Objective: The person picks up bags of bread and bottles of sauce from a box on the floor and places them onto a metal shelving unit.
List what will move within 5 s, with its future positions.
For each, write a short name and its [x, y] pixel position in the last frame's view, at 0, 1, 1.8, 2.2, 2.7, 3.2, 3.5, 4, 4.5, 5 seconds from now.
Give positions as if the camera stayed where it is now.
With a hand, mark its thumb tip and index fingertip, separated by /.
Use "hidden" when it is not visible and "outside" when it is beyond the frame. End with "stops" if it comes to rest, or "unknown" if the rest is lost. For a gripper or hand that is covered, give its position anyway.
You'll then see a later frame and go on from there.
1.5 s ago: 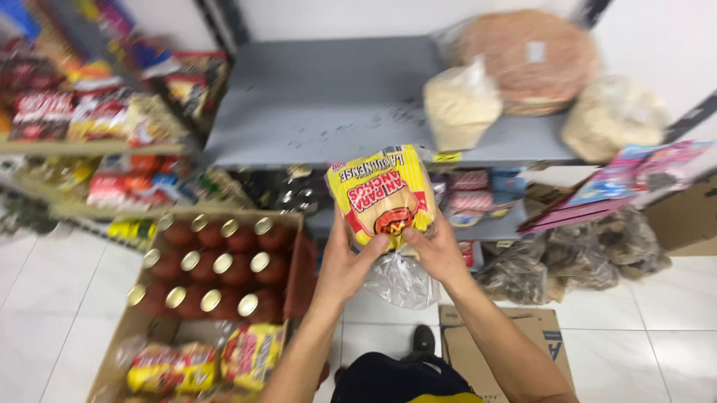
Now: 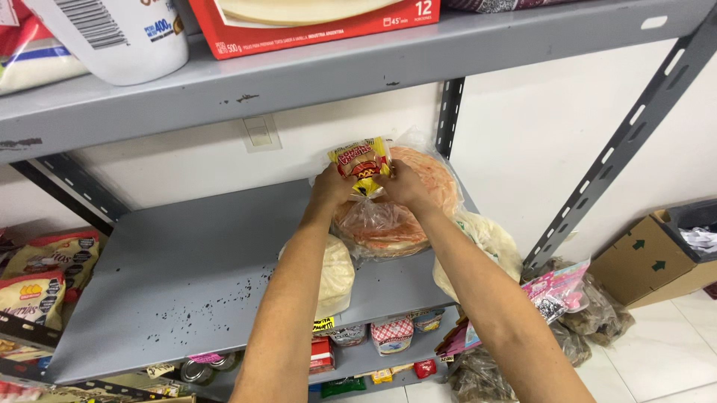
left hand: [360, 177]/[344, 175] [362, 188]/[344, 168] [358, 191]/[344, 168] [361, 229]/[348, 184] outside outside outside outside outside outside
right hand: [365, 180]/[379, 168] [370, 189]/[385, 159] [370, 193]/[381, 162] [376, 185]/[391, 158] outside outside outside outside outside outside

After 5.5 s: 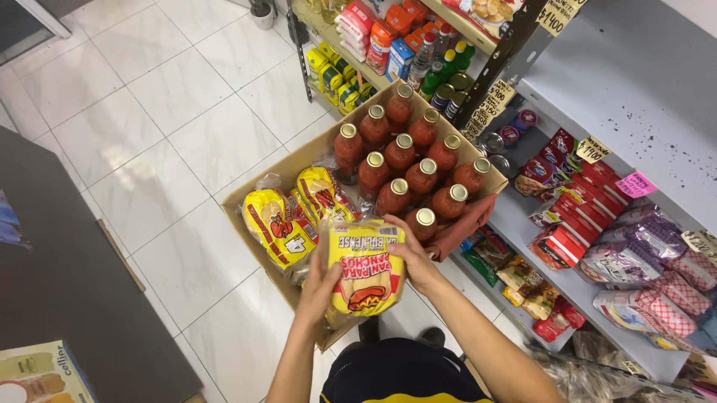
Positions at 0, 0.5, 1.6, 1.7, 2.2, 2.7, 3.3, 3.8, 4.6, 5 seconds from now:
yellow bag of hot dog buns: [364, 269] [363, 253] [452, 257] [490, 264] outside outside outside outside outside outside
left hand: [346, 261]/[330, 240] [345, 258]/[326, 238] [450, 285]/[406, 224] [494, 305]/[439, 232] outside outside outside outside outside outside
right hand: [388, 245]/[388, 212] [369, 255]/[384, 223] [471, 278]/[473, 247] [510, 291]/[515, 258] outside outside outside outside outside outside

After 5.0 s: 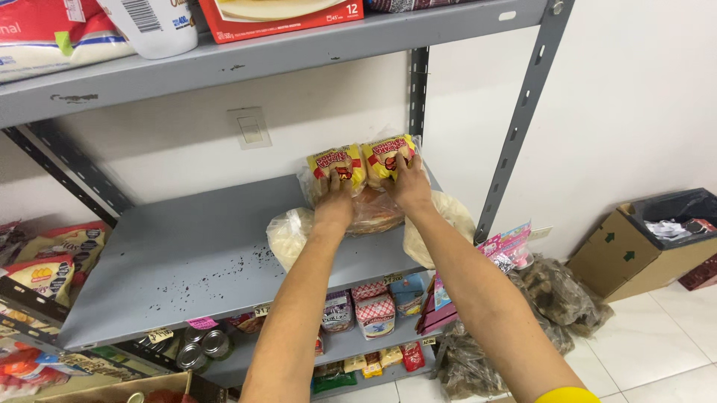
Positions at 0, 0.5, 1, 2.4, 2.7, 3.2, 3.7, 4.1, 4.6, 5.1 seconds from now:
yellow bag of hot dog buns: [336, 170] [336, 185] stops
left hand: [354, 204]/[348, 181] [369, 236]/[365, 207] outside/[287, 398] outside outside outside outside outside outside outside
right hand: [381, 182]/[398, 154] [375, 202]/[388, 169] [255, 379]/[267, 390] outside outside outside outside outside outside outside

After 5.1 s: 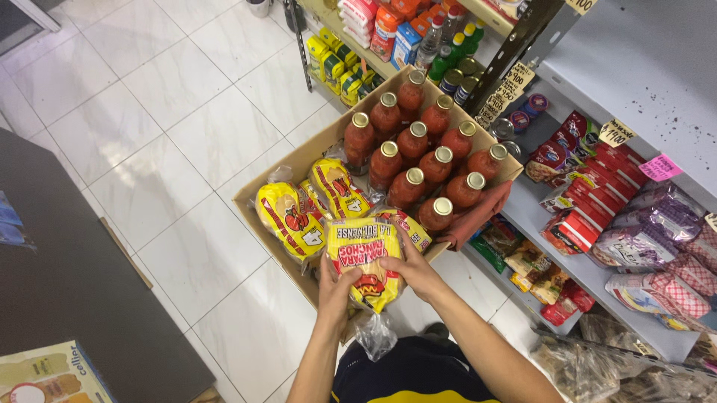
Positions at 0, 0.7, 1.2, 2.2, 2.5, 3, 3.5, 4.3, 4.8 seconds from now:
yellow bag of hot dog buns: [365, 261] [372, 255] [384, 254] [408, 256] [422, 257] [531, 263] outside outside outside
left hand: [371, 266]/[333, 242] [366, 259]/[337, 234] [391, 270]/[348, 228] [407, 267]/[390, 244] [419, 265]/[407, 249] [532, 286]/[485, 223] outside outside outside
right hand: [373, 258]/[388, 218] [390, 266]/[400, 226] [400, 264]/[409, 227] [437, 255]/[424, 237] [453, 256]/[438, 241] [559, 284]/[561, 263] outside outside outside

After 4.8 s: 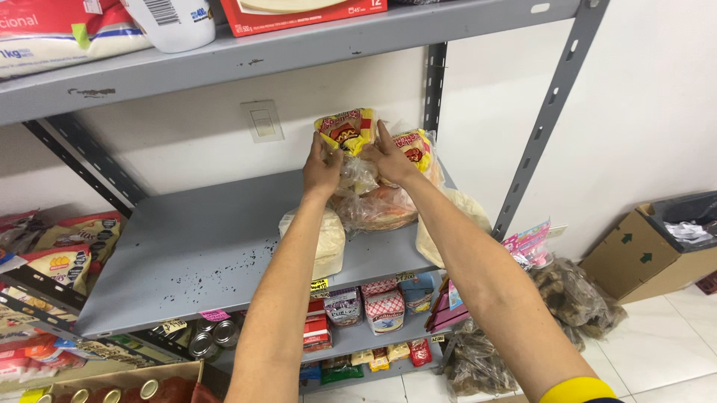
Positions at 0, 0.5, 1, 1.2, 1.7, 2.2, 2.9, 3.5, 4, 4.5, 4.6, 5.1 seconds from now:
left hand: [341, 148]/[316, 132] [342, 147]/[321, 132] [342, 154]/[318, 144] [336, 158]/[310, 147] [265, 331]/[269, 322] outside outside outside outside outside outside outside
right hand: [359, 144]/[375, 121] [361, 147]/[370, 122] [362, 145]/[377, 125] [381, 144]/[385, 117] [319, 293]/[327, 318] outside outside outside outside outside outside outside

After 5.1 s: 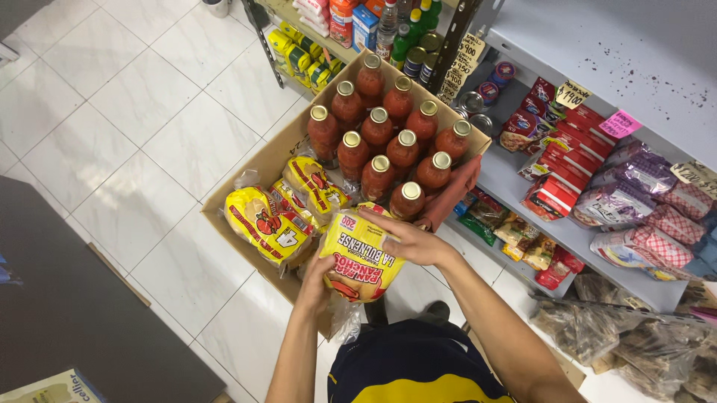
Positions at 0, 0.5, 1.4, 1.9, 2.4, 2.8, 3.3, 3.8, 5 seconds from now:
yellow bag of hot dog buns: [362, 256] [365, 258] [371, 248] [374, 247] [373, 243] [413, 237] [596, 258] outside outside
left hand: [338, 257]/[338, 236] [342, 256]/[348, 241] [343, 244]/[344, 226] [349, 237]/[348, 218] [344, 231]/[354, 220] [386, 225]/[387, 212] [597, 283]/[564, 215] outside outside
right hand: [382, 243]/[356, 209] [378, 244]/[353, 218] [390, 240]/[388, 213] [402, 220]/[392, 207] [392, 233]/[390, 218] [472, 253]/[461, 209] [653, 292]/[642, 256] outside outside

